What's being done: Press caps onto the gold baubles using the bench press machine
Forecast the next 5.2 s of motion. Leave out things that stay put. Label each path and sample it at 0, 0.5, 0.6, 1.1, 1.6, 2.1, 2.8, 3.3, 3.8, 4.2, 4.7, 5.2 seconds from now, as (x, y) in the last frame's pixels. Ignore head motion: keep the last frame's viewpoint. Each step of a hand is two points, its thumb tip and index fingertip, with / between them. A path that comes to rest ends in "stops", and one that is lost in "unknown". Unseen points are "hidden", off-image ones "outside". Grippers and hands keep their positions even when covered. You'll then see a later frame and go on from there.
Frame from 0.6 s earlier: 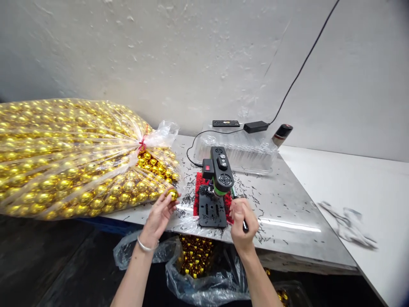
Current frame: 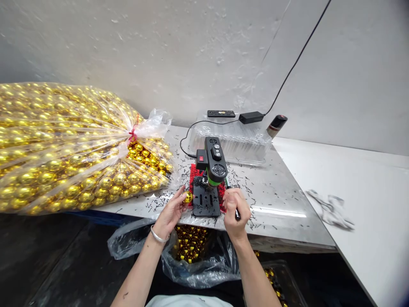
black press lever handle: (237, 214) (244, 206) (244, 207) (244, 208) (235, 218) (224, 218) (239, 213) (237, 215) (243, 208) (242, 210) (230, 219) (237, 215)
gold bauble: (188, 198) (195, 193) (197, 192) (204, 194) (208, 197) (207, 196) (193, 246) hidden hidden hidden hidden hidden
gold bauble: hidden hidden hidden hidden hidden hidden hidden hidden (189, 192) (205, 197) stops
left hand: (187, 194)/(189, 190) (199, 193)/(196, 187) (199, 192)/(197, 187) (206, 197)/(203, 189) (209, 200)/(207, 192) (209, 199)/(207, 192) (182, 206)/(185, 196) (174, 169)/(174, 169) (191, 191)/(191, 188) (208, 200)/(206, 192) stops
right hand: (230, 198)/(225, 212) (234, 188)/(228, 201) (234, 189)/(228, 202) (232, 190)/(229, 204) (228, 202)/(223, 212) (223, 208)/(217, 214) (231, 194)/(225, 206) (229, 196)/(224, 209) (233, 189)/(228, 203) (232, 191)/(228, 204) (226, 207)/(220, 213) (232, 198)/(226, 208)

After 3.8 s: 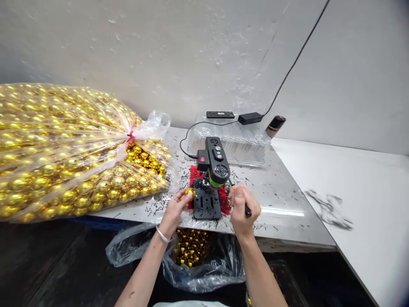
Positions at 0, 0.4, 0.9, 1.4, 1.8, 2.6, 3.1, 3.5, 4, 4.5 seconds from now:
black press lever handle: (247, 211) (247, 213) (234, 221) (241, 218) (244, 214) (242, 216) (242, 216) (247, 211) (246, 216) (233, 223)
gold bauble: (190, 194) (207, 199) (209, 198) (208, 198) (204, 230) hidden hidden hidden hidden hidden
gold bauble: hidden hidden hidden hidden hidden hidden (188, 192) (205, 196) (208, 198) (209, 198)
left hand: (193, 193)/(192, 190) (209, 201)/(207, 193) (211, 200)/(209, 193) (211, 200)/(208, 192) (206, 240)/(205, 223) (160, 168)/(154, 163) (189, 191)/(188, 186) (208, 198)/(204, 190) (210, 201)/(208, 192) (210, 202)/(209, 193)
right hand: (237, 192)/(232, 205) (236, 193)/(232, 207) (230, 209)/(223, 216) (235, 200)/(229, 211) (236, 195)/(229, 207) (235, 197)/(226, 208) (235, 197)/(228, 208) (239, 192)/(231, 206) (236, 198)/(230, 210) (229, 210)/(222, 216)

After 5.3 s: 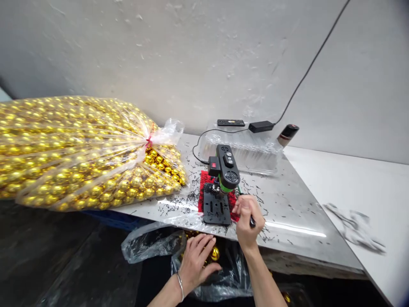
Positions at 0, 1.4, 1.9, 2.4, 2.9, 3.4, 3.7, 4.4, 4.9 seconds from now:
black press lever handle: (252, 222) (250, 223) (250, 223) (250, 224) (243, 227) (255, 220) (255, 220) (250, 221) (250, 222)
gold bauble: hidden (206, 201) (215, 202) (216, 203) (217, 203) (216, 204) (215, 245) hidden hidden
left hand: (218, 261)/(217, 239) (213, 203)/(208, 196) (217, 206)/(216, 197) (218, 206)/(216, 198) (218, 206)/(217, 198) (218, 207)/(216, 199) (215, 248)/(219, 228) (183, 175)/(181, 171) (207, 197)/(204, 193)
right hand: (244, 202)/(237, 213) (242, 204)/(236, 216) (242, 205)/(236, 216) (242, 205)/(237, 216) (238, 215)/(231, 220) (245, 201)/(239, 212) (245, 199)/(239, 210) (242, 203)/(236, 214) (243, 203)/(237, 215)

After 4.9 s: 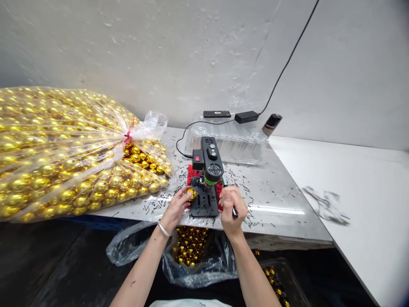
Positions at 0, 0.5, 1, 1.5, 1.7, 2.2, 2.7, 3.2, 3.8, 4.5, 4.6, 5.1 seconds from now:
black press lever handle: (235, 212) (241, 200) (233, 215) (227, 217) (225, 217) (237, 212) (235, 212) (234, 213) (233, 213) (234, 214) (234, 214) (228, 217)
gold bauble: (192, 194) (202, 192) (205, 196) (205, 196) (206, 196) (205, 246) hidden hidden hidden hidden hidden hidden
gold bauble: hidden hidden hidden hidden hidden hidden hidden (169, 187) (201, 196) (203, 194) stops
left hand: (194, 192)/(192, 187) (205, 195)/(200, 186) (208, 200)/(206, 191) (208, 200)/(206, 192) (208, 200)/(206, 191) (206, 256)/(209, 236) (173, 173)/(176, 173) (170, 189)/(171, 180) (203, 199)/(202, 190) (204, 198)/(204, 190) stops
right hand: (228, 195)/(222, 207) (232, 180)/(228, 197) (227, 199)/(220, 209) (224, 207)/(217, 212) (222, 206)/(216, 213) (228, 192)/(222, 204) (227, 194)/(221, 206) (226, 196)/(221, 206) (227, 196)/(221, 207) (226, 197)/(221, 208) (226, 197)/(220, 208) (223, 205)/(217, 212)

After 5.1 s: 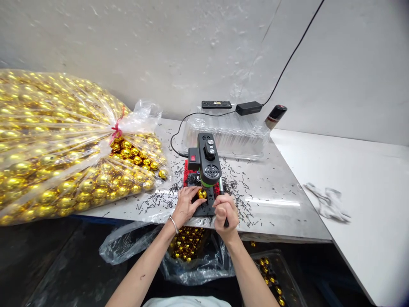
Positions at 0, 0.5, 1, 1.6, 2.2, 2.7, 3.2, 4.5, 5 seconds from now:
black press lever handle: (226, 222) (229, 222) (236, 217) (233, 218) (233, 219) (230, 221) (219, 220) (232, 218) (233, 218)
gold bauble: (202, 194) (202, 195) (188, 257) hidden hidden hidden hidden hidden hidden
gold bauble: (163, 174) (163, 174) (163, 174) (163, 175) (198, 192) (203, 194) (202, 193) hidden hidden
left hand: (204, 197)/(202, 189) (204, 196)/(203, 187) (196, 232)/(193, 213) (166, 175)/(167, 169) (200, 195)/(198, 187) (205, 197)/(203, 189) (204, 197)/(202, 189) (160, 165)/(158, 165) (163, 186)/(163, 181)
right hand: (221, 208)/(214, 215) (224, 204)/(217, 213) (226, 195)/(219, 207) (225, 198)/(218, 210) (225, 199)/(218, 211) (224, 203)/(217, 213) (216, 210)/(211, 215) (224, 198)/(217, 209) (223, 199)/(217, 210)

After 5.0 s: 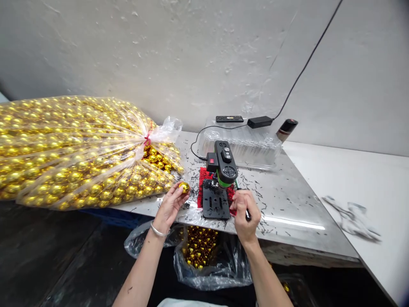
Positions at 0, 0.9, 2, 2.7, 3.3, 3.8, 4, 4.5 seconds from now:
black press lever handle: (248, 216) (247, 216) (238, 220) (250, 212) (248, 214) stops
gold bauble: (184, 188) (214, 198) (217, 197) (208, 241) hidden hidden hidden hidden
gold bauble: hidden hidden hidden hidden hidden (196, 195) (204, 196) (216, 199)
left hand: (183, 187)/(182, 183) (217, 201)/(215, 193) (218, 201)/(217, 193) (211, 251)/(214, 234) (185, 170)/(184, 172) (194, 194)/(194, 189) (206, 193)/(203, 189) (217, 201)/(216, 194)
right hand: (239, 198)/(233, 208) (240, 199)/(234, 210) (234, 210)/(228, 214) (241, 194)/(234, 205) (240, 197)/(234, 207) stops

